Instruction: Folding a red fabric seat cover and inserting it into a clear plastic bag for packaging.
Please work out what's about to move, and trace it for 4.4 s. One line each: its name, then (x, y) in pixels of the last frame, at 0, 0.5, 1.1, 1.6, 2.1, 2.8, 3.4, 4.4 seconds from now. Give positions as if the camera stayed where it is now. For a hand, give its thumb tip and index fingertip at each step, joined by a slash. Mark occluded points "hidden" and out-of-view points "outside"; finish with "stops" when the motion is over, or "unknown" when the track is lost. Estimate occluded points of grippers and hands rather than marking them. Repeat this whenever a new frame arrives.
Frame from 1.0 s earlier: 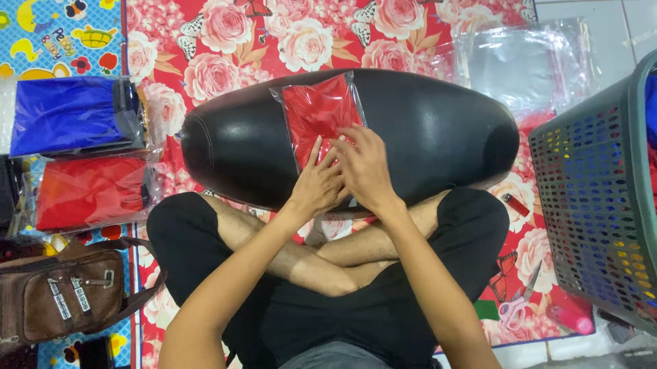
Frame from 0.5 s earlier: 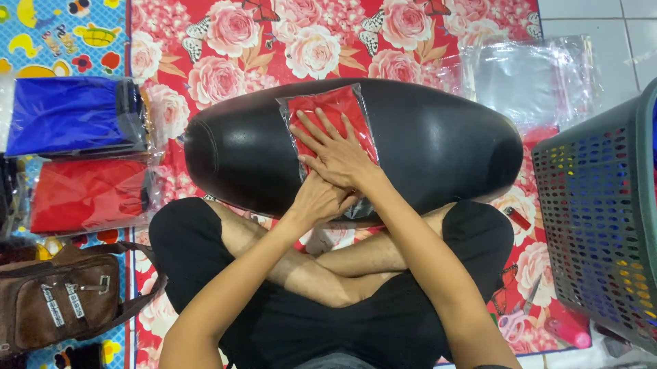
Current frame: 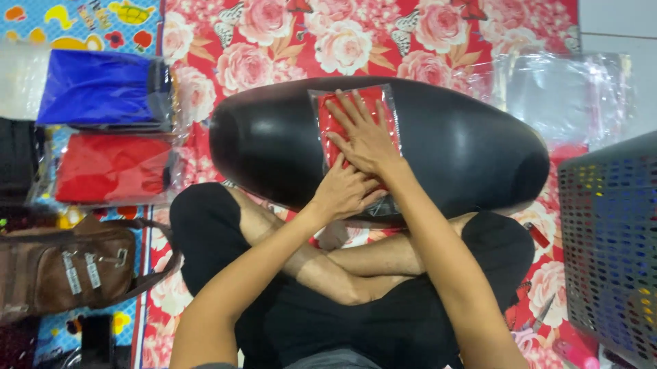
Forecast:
red seat cover in clear plastic bag: (359, 146) (361, 147) (360, 154) (357, 146) (345, 151) (275, 141) (69, 153) (115, 169)
left hand: (388, 191)/(387, 180) (386, 195)/(391, 174) (337, 183)/(310, 167) (360, 189)/(351, 190) (317, 193)/(319, 185) (265, 148)/(252, 139) (2, 163)/(16, 142) (52, 161)/(58, 161)
right hand: (327, 136)/(326, 103) (329, 134)/(333, 91) (420, 180)/(422, 178) (391, 174)/(400, 177) (368, 192)/(374, 197) (378, 195)/(392, 196) (382, 201)/(395, 199) (383, 200)/(395, 197)

